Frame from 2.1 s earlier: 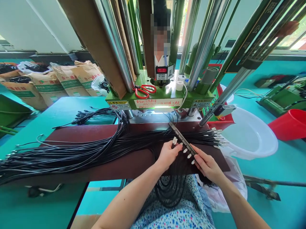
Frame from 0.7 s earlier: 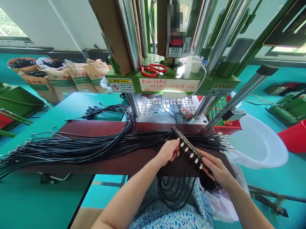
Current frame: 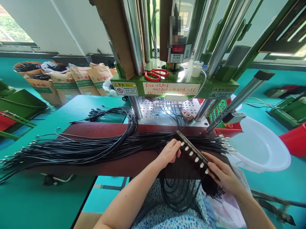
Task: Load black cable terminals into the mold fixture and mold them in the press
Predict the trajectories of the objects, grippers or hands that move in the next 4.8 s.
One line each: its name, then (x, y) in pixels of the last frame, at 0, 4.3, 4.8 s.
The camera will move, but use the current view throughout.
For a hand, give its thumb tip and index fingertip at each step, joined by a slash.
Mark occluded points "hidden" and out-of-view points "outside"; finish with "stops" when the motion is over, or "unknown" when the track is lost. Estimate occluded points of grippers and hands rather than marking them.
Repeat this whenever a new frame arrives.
metal fixture bar: (194, 149) (180, 128) (180, 128)
metal fixture bar: (169, 102) (180, 118) (177, 121)
bunch of black cables: (186, 164) (183, 139) (183, 139)
bunch of black cables: (175, 117) (67, 106) (102, 114)
left hand: (181, 142)/(179, 149) (54, 92)/(61, 99) (103, 106)/(105, 107)
right hand: (209, 162)/(202, 154) (197, 112)/(197, 113) (196, 125)/(194, 124)

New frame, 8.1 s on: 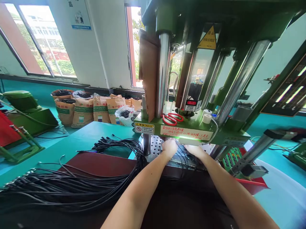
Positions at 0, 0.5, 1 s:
right hand: (183, 142)/(183, 141) (183, 143)/(181, 143) (176, 145)/(177, 144)

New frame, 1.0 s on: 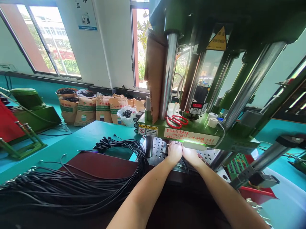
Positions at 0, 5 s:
bunch of black cables: (185, 164) (188, 182)
right hand: (179, 148)/(180, 147) outside

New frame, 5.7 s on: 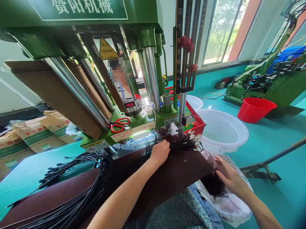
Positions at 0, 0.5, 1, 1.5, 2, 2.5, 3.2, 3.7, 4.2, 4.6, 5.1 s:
metal fixture bar: hidden hidden hidden hidden hidden hidden hidden (162, 135) (171, 153) (170, 153) (173, 151)
bunch of black cables: (176, 143) (174, 141) (173, 143) (171, 170) (168, 183) (168, 175) (169, 179) (160, 173) (168, 172) (170, 173) (165, 172)
left hand: (168, 148)/(168, 148) (167, 147)/(164, 148) (166, 151)/(165, 158) (159, 220)/(155, 222) (174, 181)/(178, 191) (174, 170)/(176, 178) (173, 166)/(176, 173) (164, 162)/(165, 168) (177, 165)/(174, 169) (179, 169)/(176, 171) (168, 159)/(169, 165)
right hand: (217, 169)/(214, 156) (191, 164)/(185, 162) (182, 140)/(179, 130) (165, 170)/(159, 174) (169, 156)/(158, 150) (170, 151)/(163, 155) (165, 159)/(155, 154) (167, 140)/(164, 139) (178, 158)/(173, 156) (178, 161)/(174, 155) (180, 160)/(177, 153)

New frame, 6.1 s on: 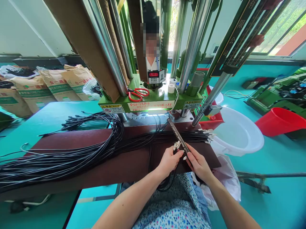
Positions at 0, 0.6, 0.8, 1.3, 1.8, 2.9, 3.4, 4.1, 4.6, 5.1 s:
metal fixture bar: (181, 140) (182, 138) (179, 140) (176, 141) (177, 142) (175, 144) (174, 147) (174, 148) (175, 148) (169, 139)
bunch of black cables: (176, 155) (174, 157) (174, 157) (173, 158) (173, 159) (170, 161) (170, 163) (169, 162) (170, 163) (175, 165)
left hand: (186, 149)/(181, 153) (181, 148)/(177, 152) (182, 148)/(177, 153) (180, 148)/(175, 153) (176, 145)/(171, 150) (170, 143)/(166, 154) (166, 142)/(163, 152) (164, 146)/(159, 153) (165, 146)/(162, 153) (170, 145)/(169, 154)
right hand: (188, 152)/(184, 144) (190, 151)/(185, 142) (189, 152)/(183, 144) (186, 154)/(182, 145) (189, 153)/(183, 145) (186, 155)/(180, 147) (187, 157)/(180, 149) (187, 156)/(180, 150) (188, 159)/(182, 150) unknown

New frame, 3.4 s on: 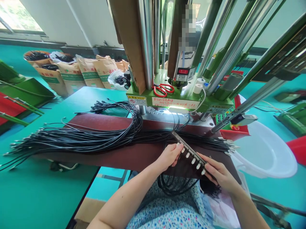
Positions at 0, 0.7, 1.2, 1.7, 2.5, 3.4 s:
metal fixture bar: (190, 150) (189, 151) (191, 152) (186, 141) (179, 127) (181, 126)
bunch of black cables: (185, 165) (184, 165) (185, 166) (190, 169) (183, 138) (184, 138)
left hand: (185, 143)/(180, 153) (182, 148)/(176, 153) (182, 147)/(178, 154) (187, 148)/(184, 156) (157, 124)/(159, 125) (167, 124)/(167, 127)

